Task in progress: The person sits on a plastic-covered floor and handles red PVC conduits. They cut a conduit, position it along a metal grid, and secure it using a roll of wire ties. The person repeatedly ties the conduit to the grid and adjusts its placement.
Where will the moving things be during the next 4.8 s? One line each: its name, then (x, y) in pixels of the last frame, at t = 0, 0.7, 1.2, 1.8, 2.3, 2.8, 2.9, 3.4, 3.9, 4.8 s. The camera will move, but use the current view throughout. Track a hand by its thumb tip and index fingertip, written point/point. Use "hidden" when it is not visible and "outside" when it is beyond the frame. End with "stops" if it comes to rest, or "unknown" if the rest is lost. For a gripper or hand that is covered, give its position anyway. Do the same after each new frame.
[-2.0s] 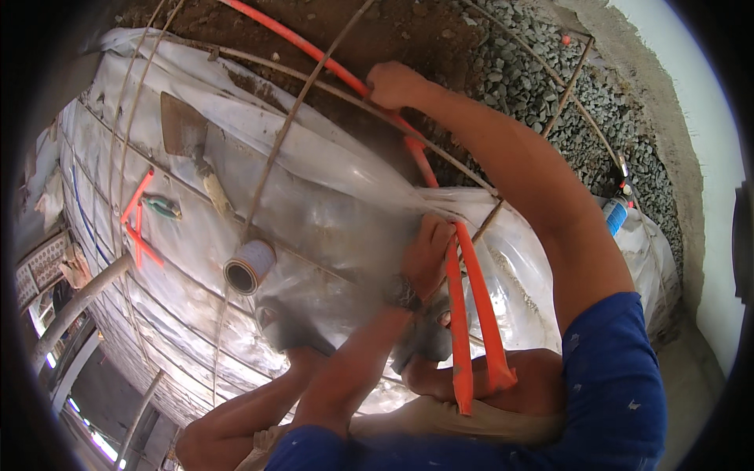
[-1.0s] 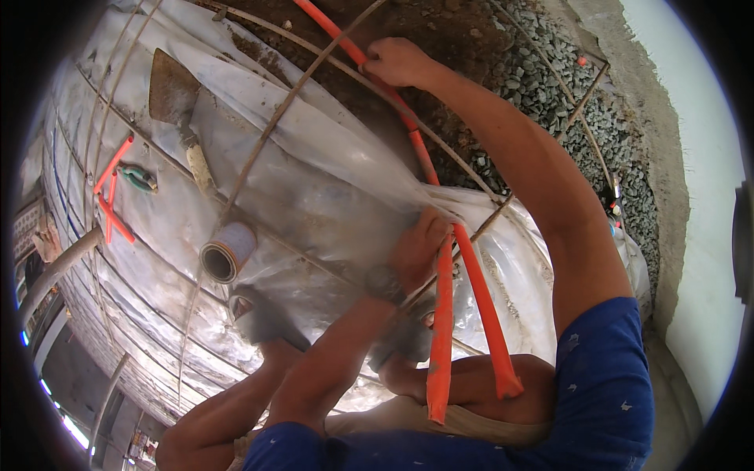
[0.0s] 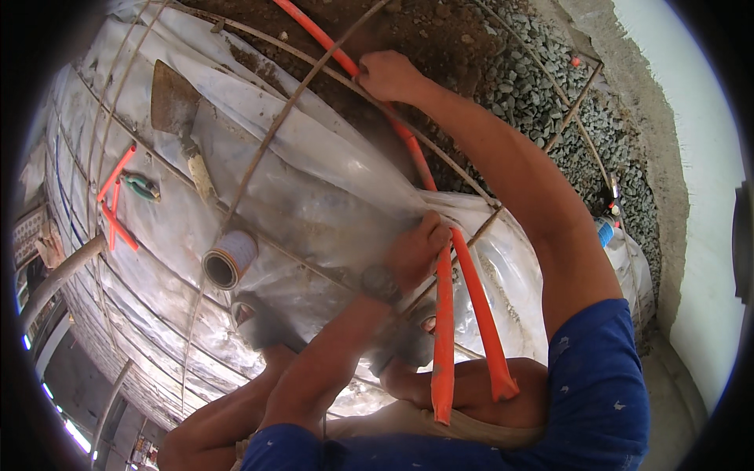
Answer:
long red PVC conduit with bent end: (350, 67) (354, 70) (356, 64) (357, 71) (363, 73) (360, 74) (359, 75) (378, 95) (414, 124) (416, 136)
left hand: (446, 248)/(447, 237) (440, 245)/(443, 234) (436, 245)/(442, 234) (440, 239)/(444, 229) (438, 244)/(441, 234) (443, 243)/(445, 232) (442, 240)/(445, 229) (442, 232)/(445, 225) (441, 274)/(450, 260) (463, 244)/(465, 236)
right hand: (355, 80)/(367, 76) (357, 82)/(368, 77) (358, 83)/(369, 79) (362, 87)/(372, 80) (366, 95)/(373, 88) (361, 94)/(366, 87) (361, 92)/(365, 86) (408, 99)/(414, 96) (496, 234)/(498, 223) (459, 208)/(453, 179)

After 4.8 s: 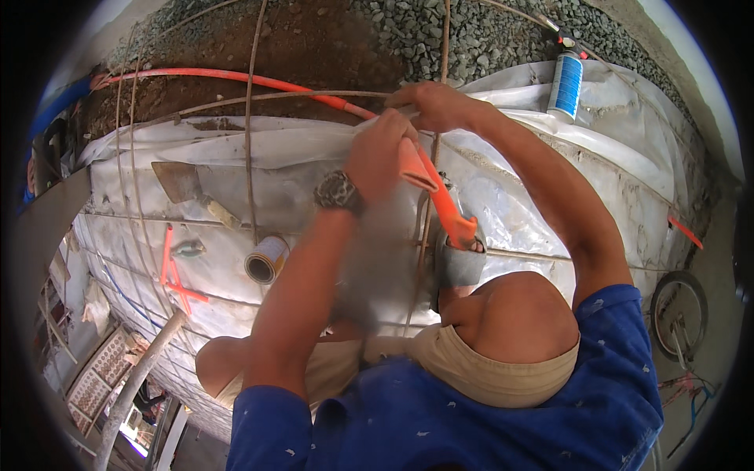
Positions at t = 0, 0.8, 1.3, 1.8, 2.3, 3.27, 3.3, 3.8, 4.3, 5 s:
left hand: (414, 146)/(410, 138) (391, 139)/(390, 130) (394, 130)/(387, 129) (385, 144)/(380, 130) (396, 135)/(394, 130) (403, 145)/(388, 139) (403, 146)/(387, 141) (393, 140)/(384, 134) (401, 141)/(386, 143) (387, 148)/(379, 149)
right hand: (408, 124)/(390, 107) (422, 178)/(407, 165) (414, 131)/(415, 126) (416, 135)/(419, 131) (413, 109)/(411, 102) (410, 138)/(415, 133) (412, 139)/(415, 134) (404, 137)/(407, 131) (406, 135)/(408, 130) (408, 127)/(415, 122)

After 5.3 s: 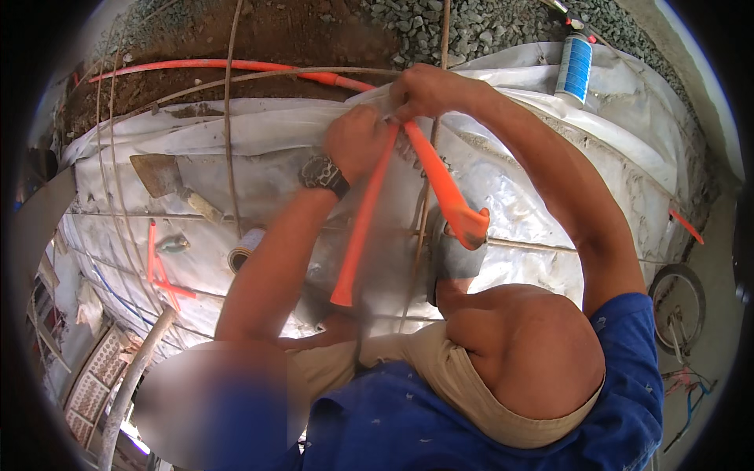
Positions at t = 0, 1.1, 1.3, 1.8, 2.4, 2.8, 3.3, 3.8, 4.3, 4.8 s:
long red PVC conduit with bent end: (296, 72) (299, 72) (298, 70) (299, 71) (299, 72) (299, 70) (301, 69) (298, 67) (298, 64) (287, 56)
left hand: (380, 123)/(372, 123) (383, 113)/(382, 108) (383, 115)/(382, 112) (384, 113)/(378, 109) (384, 109)/(383, 105) (387, 111)/(383, 111) (380, 141)/(376, 121) (380, 153)/(383, 139) (398, 112)/(401, 121) (394, 138)/(407, 132)
right hand: (401, 117)/(404, 107) (398, 104)/(398, 104) (392, 105)/(396, 102) (399, 107)/(402, 104) (395, 105)/(403, 103) (394, 106)/(404, 104) (417, 112)/(411, 110) (425, 120)/(407, 111) (420, 113)/(406, 105) (426, 121)/(406, 110)

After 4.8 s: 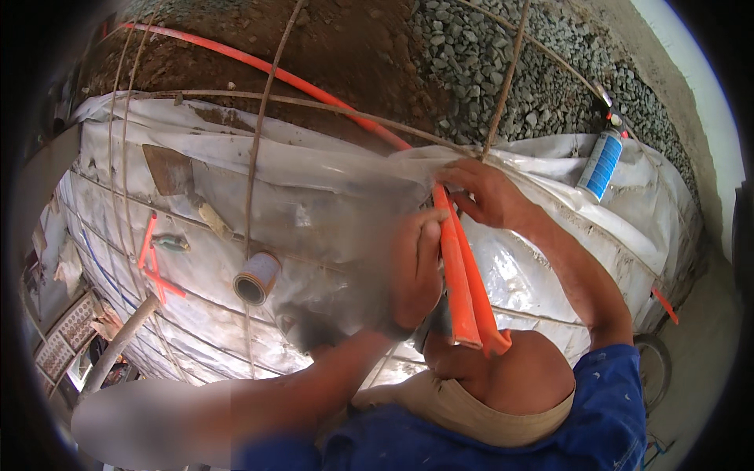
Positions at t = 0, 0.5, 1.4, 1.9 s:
long red PVC conduit with bent end: (350, 113) (335, 101) (315, 95) (283, 69)
left hand: (435, 227)/(444, 217) (442, 256)/(443, 222) (463, 220)/(463, 201) (318, 58)/(322, 47)
right hand: (457, 195)/(441, 181) (432, 119)/(424, 111) (367, 116)/(367, 112) (368, 117)/(366, 110)

